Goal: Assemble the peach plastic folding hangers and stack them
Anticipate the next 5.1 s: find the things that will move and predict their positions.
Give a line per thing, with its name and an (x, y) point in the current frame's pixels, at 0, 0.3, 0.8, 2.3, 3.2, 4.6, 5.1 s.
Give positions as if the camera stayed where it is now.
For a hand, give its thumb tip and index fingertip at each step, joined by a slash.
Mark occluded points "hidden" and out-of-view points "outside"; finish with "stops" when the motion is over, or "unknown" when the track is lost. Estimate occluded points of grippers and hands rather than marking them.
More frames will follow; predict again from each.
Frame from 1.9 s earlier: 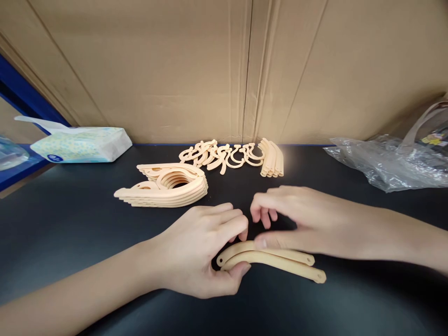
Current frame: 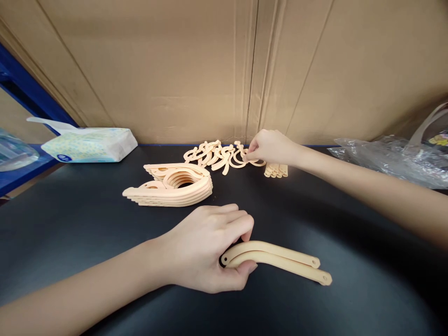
peach plastic hanger hook: (250, 155) (247, 157) (244, 141) (284, 215) (284, 226) stops
right hand: (248, 157)/(252, 161) (245, 156)/(251, 161) (245, 141)/(247, 145) (287, 224)/(309, 238) (261, 147)/(256, 150) (242, 153)/(253, 151) (243, 144)/(253, 152)

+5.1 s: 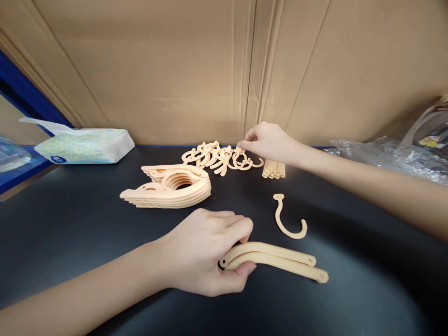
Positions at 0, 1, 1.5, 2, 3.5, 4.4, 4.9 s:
peach plastic hanger clip: hidden (191, 153) (180, 157) hidden (243, 212) stops
peach plastic hanger clip: hidden hidden hidden hidden (223, 160) (233, 192) (242, 218)
left hand: (245, 263)/(236, 256) (196, 144)/(178, 150) (196, 154)/(185, 156) unknown
right hand: (242, 145)/(251, 153) (303, 196)/(306, 204) (304, 195)/(307, 204) stops

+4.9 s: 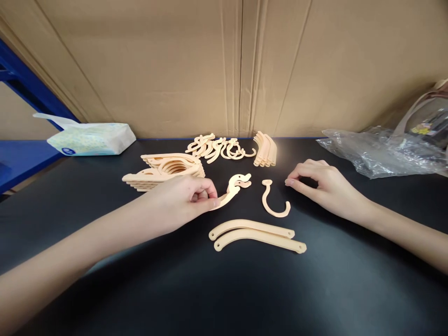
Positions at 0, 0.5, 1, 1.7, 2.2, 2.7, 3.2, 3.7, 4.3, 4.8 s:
peach plastic hanger arm: (260, 236) (260, 236) (260, 236) (260, 236) (260, 236) (260, 236) (260, 236) (260, 236) (260, 236) (267, 253)
peach plastic hanger hook: (268, 208) (268, 208) (268, 208) (268, 208) (268, 208) (268, 203) (274, 207) (288, 184) (272, 166) (270, 167)
peach plastic hanger clip: (232, 189) (232, 189) (223, 196) (233, 193) (235, 191) (238, 190) (236, 187) stops
peach plastic hanger clip: (227, 197) (226, 201) (226, 201) (232, 202) (233, 201) (236, 199) (236, 194) stops
left hand: (222, 201)/(209, 211) (215, 203)/(203, 212) (229, 208)/(226, 195) (226, 206)/(232, 201) (227, 202)/(231, 196) (231, 201)/(232, 200) (231, 196)/(230, 195) (235, 210)/(239, 202) (239, 247)/(227, 239) (239, 245)/(233, 240)
right hand: (287, 182)/(289, 188) (287, 182)/(289, 188) (289, 182)/(290, 188) (289, 183)/(290, 189) (289, 183)/(290, 188) (290, 194)/(267, 189) (288, 192)/(277, 193) (283, 201)/(285, 207) (269, 177)/(277, 191) (265, 179)/(272, 191)

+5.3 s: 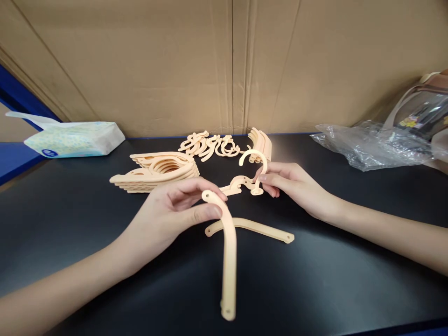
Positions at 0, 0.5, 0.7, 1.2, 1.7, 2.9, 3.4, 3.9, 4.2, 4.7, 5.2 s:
peach plastic hanger arm: (230, 248) (218, 213) (225, 206) (233, 205) (236, 202) (242, 203) stops
peach plastic hanger hook: (263, 162) (262, 164) (260, 169) (255, 172) (266, 167) (263, 167) (264, 167) (266, 168) stops
left hand: (225, 207)/(223, 206) (226, 205)/(221, 214) (226, 210)/(221, 215) (233, 207)/(233, 209) (231, 208)/(231, 217) (242, 208)/(251, 191) (244, 206)/(245, 196) stops
right hand: (258, 176)/(262, 188) (256, 178)/(260, 189) (256, 184)/(258, 194) (253, 190)/(255, 189) (257, 188)/(264, 182) (258, 183)/(258, 172) (257, 185)/(261, 176) (255, 185)/(260, 175) (254, 186)/(264, 178) (253, 187)/(265, 179) (255, 187)/(267, 180)

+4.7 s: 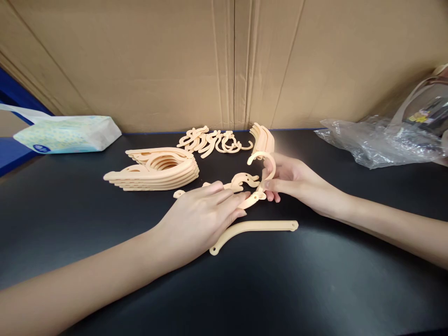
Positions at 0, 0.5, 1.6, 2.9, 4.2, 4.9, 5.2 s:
peach plastic hanger arm: (245, 204) (245, 204) (236, 203) (198, 228) (196, 235) stops
peach plastic hanger arm: (253, 226) (253, 226) (253, 226) (260, 202) (261, 205) (261, 212) (260, 207)
peach plastic hanger hook: (272, 166) (272, 166) (272, 167) (237, 163) (241, 173) (240, 170) (240, 169)
left hand: (247, 208)/(248, 196) (246, 209)/(247, 198) (238, 206)/(244, 199) (235, 187)/(242, 200) (240, 194)/(249, 202) stops
right hand: (257, 185)/(269, 176) (258, 185)/(271, 178) (256, 190)/(272, 181) (264, 203)/(255, 204) (253, 212)/(257, 207) (254, 218)/(260, 213) (253, 213)/(258, 209)

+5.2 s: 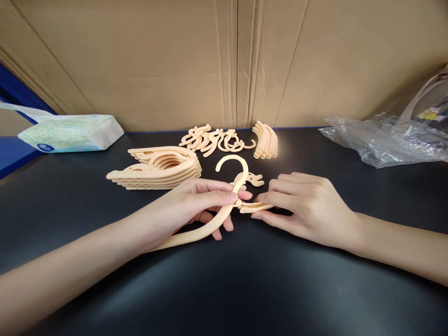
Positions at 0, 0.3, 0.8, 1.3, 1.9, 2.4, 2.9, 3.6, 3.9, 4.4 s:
peach plastic hanger arm: (199, 233) (199, 234) (200, 235) (202, 234) (204, 231) (206, 232) (209, 232) (169, 209) (171, 205) (176, 203)
peach plastic hanger arm: (265, 206) (265, 205) (265, 206) (264, 213) (266, 214) (266, 217) (266, 215) (271, 213) (272, 212) (270, 215)
peach plastic hanger hook: (244, 168) (244, 167) (246, 173) (247, 172) (249, 169) (250, 171) (251, 174) (265, 195) (267, 200) (269, 201)
left hand: (242, 194)/(255, 193) (243, 195)/(255, 191) (244, 203)/(255, 202) (246, 202)/(254, 206) (245, 199)/(258, 201) (244, 199)/(254, 209) (247, 201)/(242, 230) (246, 229)/(226, 231) (245, 233)/(229, 236) (242, 241)/(232, 243)
right hand: (257, 213)/(262, 209) (256, 211)/(262, 208) (256, 212)/(267, 208) (256, 220)/(266, 214) (257, 219)/(277, 219) (256, 221)/(276, 221) (258, 219)/(279, 220) (251, 231)/(278, 205) (251, 240)/(270, 193) (253, 247)/(263, 191)

